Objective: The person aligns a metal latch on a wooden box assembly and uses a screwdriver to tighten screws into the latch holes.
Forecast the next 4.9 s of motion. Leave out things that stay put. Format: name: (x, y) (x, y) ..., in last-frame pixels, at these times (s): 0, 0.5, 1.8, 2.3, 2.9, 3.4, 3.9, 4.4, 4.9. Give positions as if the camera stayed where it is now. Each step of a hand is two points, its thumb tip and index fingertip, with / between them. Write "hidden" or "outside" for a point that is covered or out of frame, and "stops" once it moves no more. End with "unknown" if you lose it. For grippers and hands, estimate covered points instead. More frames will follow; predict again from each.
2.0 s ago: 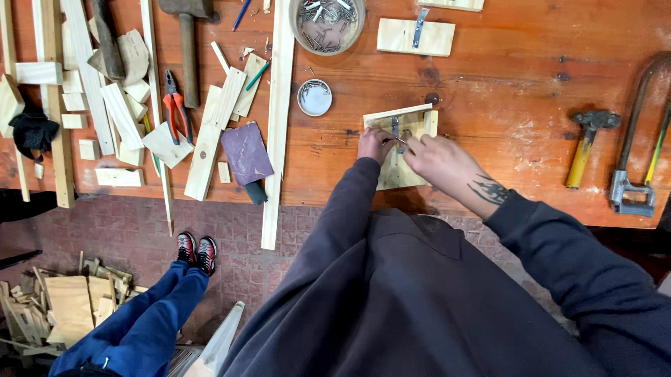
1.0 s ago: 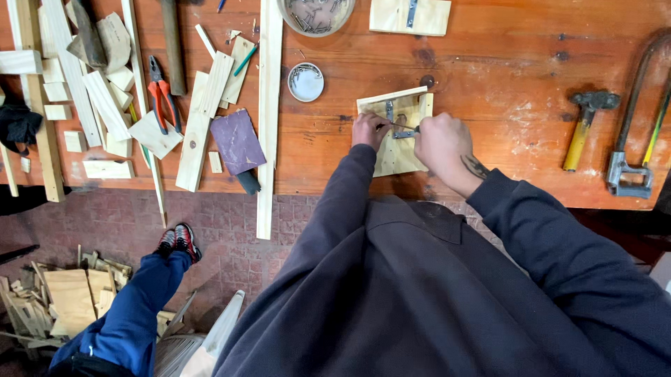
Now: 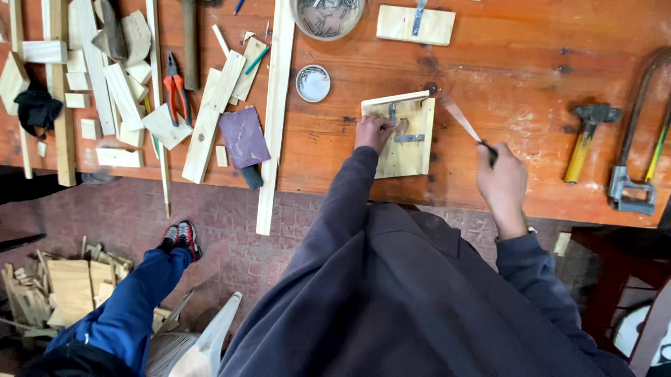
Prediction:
screwdriver with black and green handle: (474, 135) (460, 128) stops
wooden box assembly with metal brackets: (399, 135) (397, 137) (425, 114) (398, 140) stops
left hand: (394, 131)/(390, 126) (392, 133)/(391, 123) (384, 142)/(385, 134) (388, 140)/(393, 127) (388, 143)/(396, 125) (381, 120)/(396, 88) (381, 112)/(390, 102) stops
right hand: (480, 148)/(488, 154) (464, 126)/(477, 119) (318, 75)/(322, 82) (410, 114)/(409, 107) (398, 119)/(402, 117) (401, 120)/(401, 118) (398, 120)/(397, 118) (398, 118)/(408, 113) (396, 114)/(410, 110)

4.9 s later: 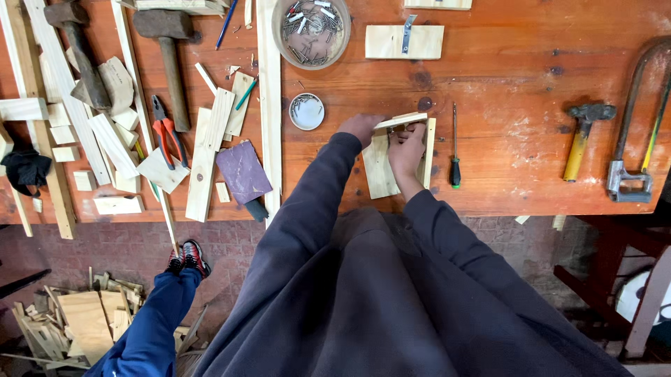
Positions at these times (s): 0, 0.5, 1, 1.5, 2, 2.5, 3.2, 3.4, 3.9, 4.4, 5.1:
screwdriver with black and green handle: (456, 147) (456, 147) (456, 147) (456, 147) (467, 153) (457, 149) (511, 161) (439, 153) (426, 147) (426, 146) (405, 141)
left hand: (376, 133)/(385, 121) (387, 142)/(383, 139) (388, 137)/(388, 132) stops
right hand: (394, 135)/(407, 129) (393, 136)/(406, 129) (395, 135)/(405, 131) (422, 147)/(443, 130) (430, 148)/(443, 136) (466, 169)/(480, 162) (508, 171)/(517, 164) (452, 172)/(448, 162) (439, 159)/(431, 154) (437, 158)/(431, 153) (418, 150)/(415, 153)

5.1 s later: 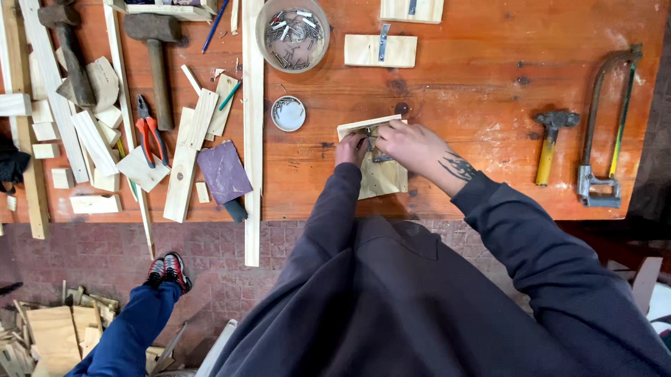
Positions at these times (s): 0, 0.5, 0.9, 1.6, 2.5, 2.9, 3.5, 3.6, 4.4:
right hand: (388, 145)/(386, 147) (396, 138)/(391, 132) (396, 141)/(383, 131) (378, 143)/(379, 143) (377, 147)/(376, 138) (390, 137)/(395, 140) (387, 135)/(390, 140) (391, 137)/(389, 139) (383, 143)/(383, 145)

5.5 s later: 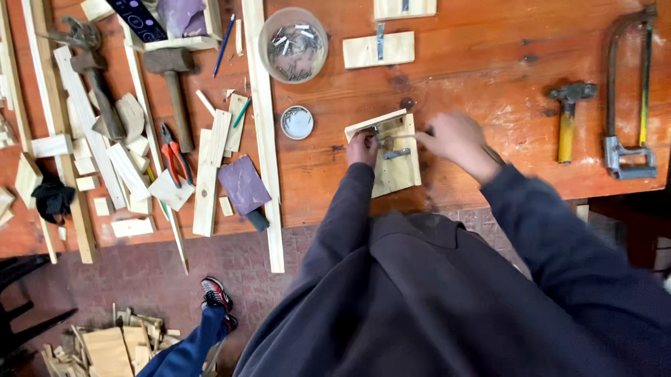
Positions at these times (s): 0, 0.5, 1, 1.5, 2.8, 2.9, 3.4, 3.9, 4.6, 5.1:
screwdriver with black and green handle: (412, 136) (470, 152) (430, 141) (430, 141) (430, 141) (430, 141) (430, 141) (466, 140) stops
left hand: (375, 139)/(372, 136) (376, 132)/(370, 136) (370, 148)/(350, 145) (355, 142)/(356, 130) (353, 141)/(341, 115) (354, 157)/(333, 135) (364, 141)/(360, 128) (358, 158)/(344, 139) (356, 178)/(354, 179) (357, 172)/(348, 165)
right hand: (416, 138)/(433, 143) (478, 173)/(481, 166) (409, 161)/(428, 139) (413, 163)/(417, 147) (397, 171)/(421, 149) (395, 171)/(423, 152) (398, 195)/(420, 182) (443, 168)/(451, 170) (426, 171)/(427, 147) (425, 176)/(434, 166)

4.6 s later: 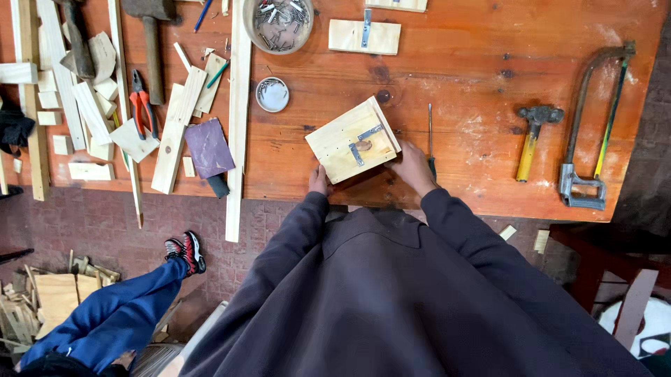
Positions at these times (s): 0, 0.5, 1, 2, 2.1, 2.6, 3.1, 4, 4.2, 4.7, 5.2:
small wooden board with metal bracket: (364, 37) (364, 37) (364, 37) (364, 37) (364, 37) (356, 33) (334, 100) (356, 106) (357, 109) (351, 104) (350, 111)
left hand: (323, 163)/(323, 164) (328, 158)/(320, 150) (330, 162)/(320, 148) (313, 158)/(314, 149) (312, 164)/(315, 160) (301, 196)/(304, 185) (338, 133)/(328, 106) (346, 110)/(349, 105) (345, 115)/(346, 105) (337, 141)/(349, 131) (339, 142)/(344, 134)
right hand: (386, 166)/(391, 141) (387, 171)/(397, 163) (386, 170)/(397, 169) (403, 106)/(415, 93) (389, 81)/(401, 57) (360, 55)/(370, 19) (324, 136)/(343, 113) (369, 109)/(365, 102) (373, 112)/(369, 111) (367, 109)/(366, 105) (363, 115)/(362, 113)

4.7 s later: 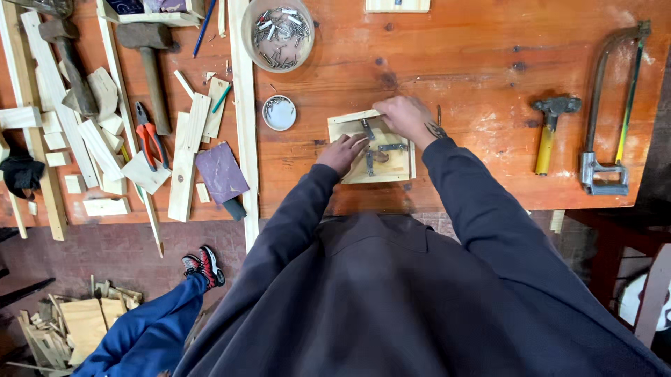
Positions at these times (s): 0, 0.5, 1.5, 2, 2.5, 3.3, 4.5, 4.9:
right hand: (384, 118)/(382, 114) (380, 125)/(378, 122) (384, 122)/(384, 120) (379, 123)/(373, 112) (378, 126)/(376, 116) (379, 122)/(372, 120) (392, 120)/(396, 91) (395, 147)/(414, 125)

